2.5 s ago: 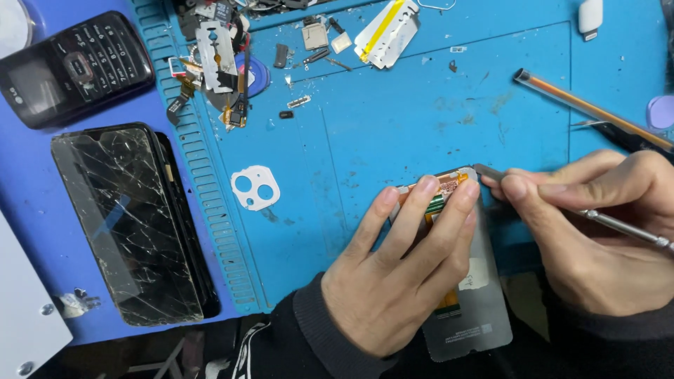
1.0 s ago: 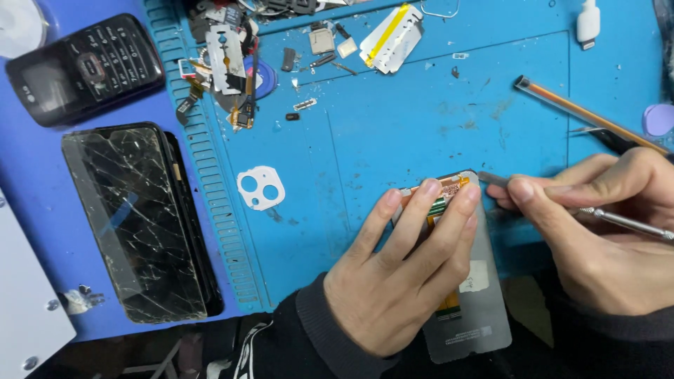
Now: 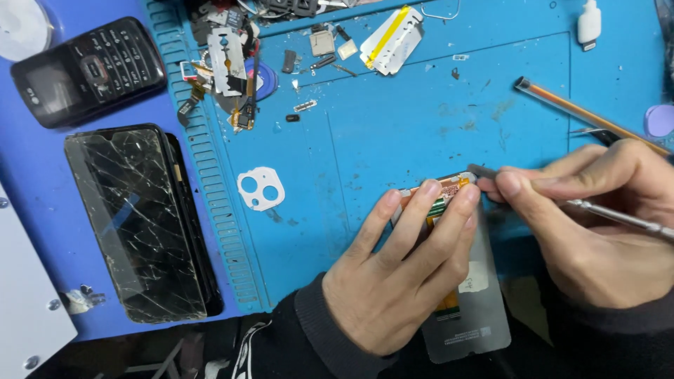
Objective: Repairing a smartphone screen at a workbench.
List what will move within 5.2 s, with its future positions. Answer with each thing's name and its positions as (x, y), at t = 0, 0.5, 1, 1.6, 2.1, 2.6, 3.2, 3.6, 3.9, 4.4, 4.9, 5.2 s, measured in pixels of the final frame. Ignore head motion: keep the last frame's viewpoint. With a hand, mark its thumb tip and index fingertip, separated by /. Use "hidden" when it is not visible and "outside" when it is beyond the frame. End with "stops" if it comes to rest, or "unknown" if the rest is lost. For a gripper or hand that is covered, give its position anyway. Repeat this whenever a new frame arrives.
phone display panel with orange flex cable: (451, 267) (445, 270) (419, 273) (433, 274) stops
metal-handled scraper blade: (577, 203) (596, 219) (590, 200) (590, 223) (575, 242) (574, 231) (576, 232) (574, 232) (570, 224) (576, 231) (571, 216) (564, 216)
left hand: (449, 268)/(466, 215) (443, 268)/(462, 219) (413, 278)/(440, 235) (432, 275)/(447, 237) (431, 269)/(446, 234) (430, 273)/(446, 234) (431, 272)/(444, 233) (431, 271)/(444, 233) (430, 272)/(443, 234) (430, 275)/(443, 232) (430, 278)/(442, 235) (428, 282)/(443, 235)
right hand: (521, 173)/(566, 191) (535, 188)/(567, 201) (545, 176)/(582, 172) (534, 199)/(554, 210) (515, 201)/(547, 223) (514, 202)/(549, 223) (516, 201)/(546, 226) (514, 199)/(529, 224) (511, 193)/(524, 218) (512, 195)/(542, 221) (508, 187)/(544, 203) (505, 184)/(549, 204)

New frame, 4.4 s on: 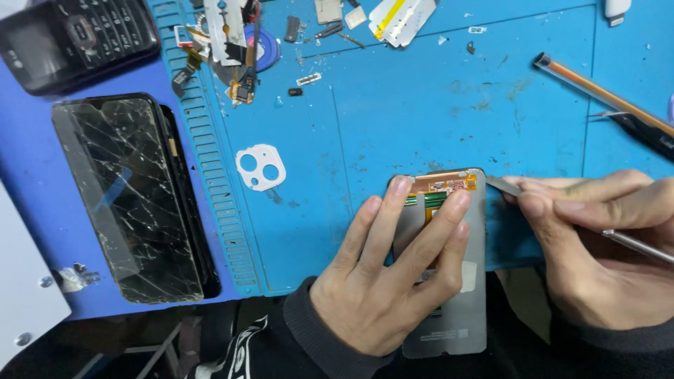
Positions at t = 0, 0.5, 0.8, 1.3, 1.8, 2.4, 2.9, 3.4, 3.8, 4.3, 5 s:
phone display panel with orange flex cable: (441, 263) (440, 266) (438, 266) (411, 249) (349, 204) (383, 201) (407, 215) (395, 212) (386, 212) stops
metal-handled scraper blade: (596, 227) (594, 211) (586, 211) (590, 222) (600, 223) (621, 257) (618, 273) (600, 279) (595, 281) stops
left hand: (436, 269)/(452, 225) (435, 273)/(451, 228) (433, 277)/(451, 228) (396, 333)/(431, 306) (288, 265)/(325, 206) (433, 229)/(432, 160) (520, 269)/(492, 195) (475, 250)/(484, 210) (474, 247)/(475, 211) (468, 245)/(478, 208) (470, 241)/(479, 210)
right hand: (528, 187)/(559, 216) (524, 178)/(564, 197) (521, 174)/(570, 197) (521, 188)/(566, 206) (530, 184)/(578, 203) (553, 214)/(592, 231) (551, 217)/(597, 231) (534, 229)/(568, 238) (528, 231)/(564, 243) (529, 228)/(568, 244) (531, 226)/(574, 241)

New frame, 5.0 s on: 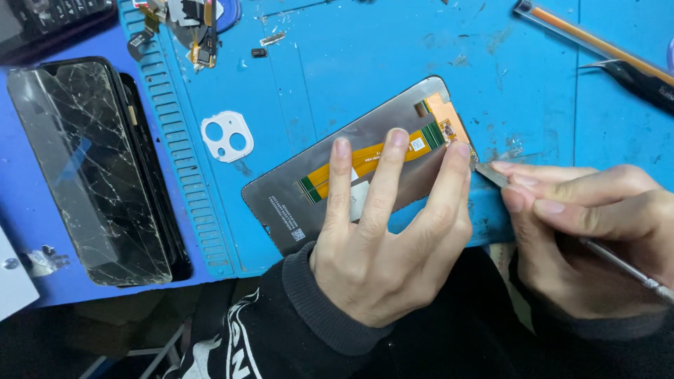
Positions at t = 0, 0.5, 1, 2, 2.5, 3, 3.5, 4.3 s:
metal-handled scraper blade: (582, 241) (584, 244) (602, 230) (587, 227) (586, 222) (584, 219) (581, 215) (589, 200)
right hand: (515, 191)/(560, 204) (518, 193)/(554, 212) (526, 185)/(565, 202) (517, 184)/(551, 199) (515, 176)/(532, 203) (514, 180)/(558, 197) (511, 170)/(538, 200) (520, 159)/(539, 192)

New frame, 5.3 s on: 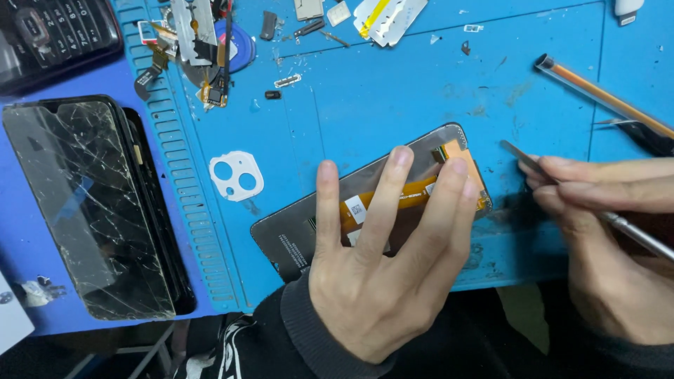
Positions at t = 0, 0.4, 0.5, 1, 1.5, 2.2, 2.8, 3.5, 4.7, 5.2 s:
metal-handled scraper blade: (601, 212) (590, 221) (587, 223) (586, 229) (584, 225) (585, 224) (593, 227) (591, 223) (587, 222) (593, 218)
right hand: (555, 187)/(558, 194) (534, 190)/(541, 205) (532, 190)/(542, 207) (520, 189)/(534, 217) (514, 178)/(532, 213) (520, 176)/(540, 209) (528, 177)/(536, 213) (528, 176)/(537, 203) (527, 181)/(536, 205) (531, 187)/(538, 216)

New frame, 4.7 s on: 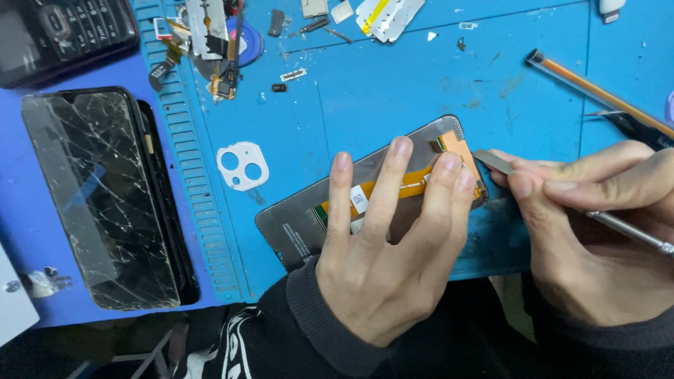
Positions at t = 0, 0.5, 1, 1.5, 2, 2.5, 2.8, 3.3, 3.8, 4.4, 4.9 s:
metal-handled scraper blade: (583, 210) (589, 207) (586, 208) (590, 218) (582, 233) (592, 238) (580, 239) (582, 241) (587, 243) (586, 229) (593, 233)
right hand: (525, 172)/(534, 195) (529, 177)/(537, 206) (523, 170)/(536, 193) (521, 174)/(538, 207) (522, 192)/(564, 214) (525, 190)/(560, 223) (515, 189)/(559, 213) (519, 198)/(564, 219) (522, 192)/(568, 215) (515, 177)/(567, 208) (524, 173)/(573, 206)

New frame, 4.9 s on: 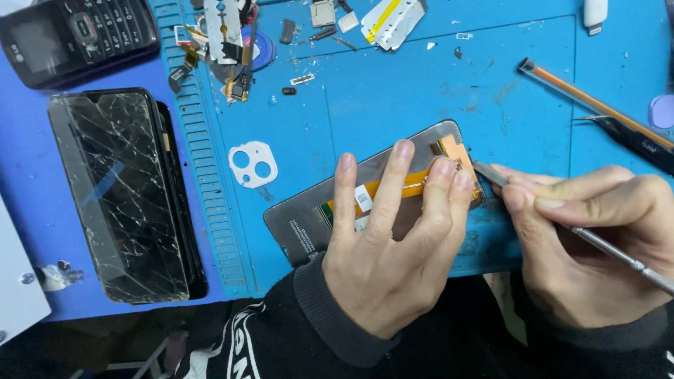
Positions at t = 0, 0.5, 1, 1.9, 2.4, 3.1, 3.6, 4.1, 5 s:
metal-handled scraper blade: (576, 230) (570, 233) (576, 242) (574, 238) (572, 243) (583, 251) (576, 243) (573, 253) (569, 243)
right hand: (512, 175)/(558, 204) (506, 182)/(549, 206) (512, 193)/(561, 219) (512, 197)/(558, 224) (510, 203)/(554, 227) (518, 207)/(557, 233) (512, 201)/(558, 232) (512, 205)/(557, 232) (513, 207)/(560, 234)

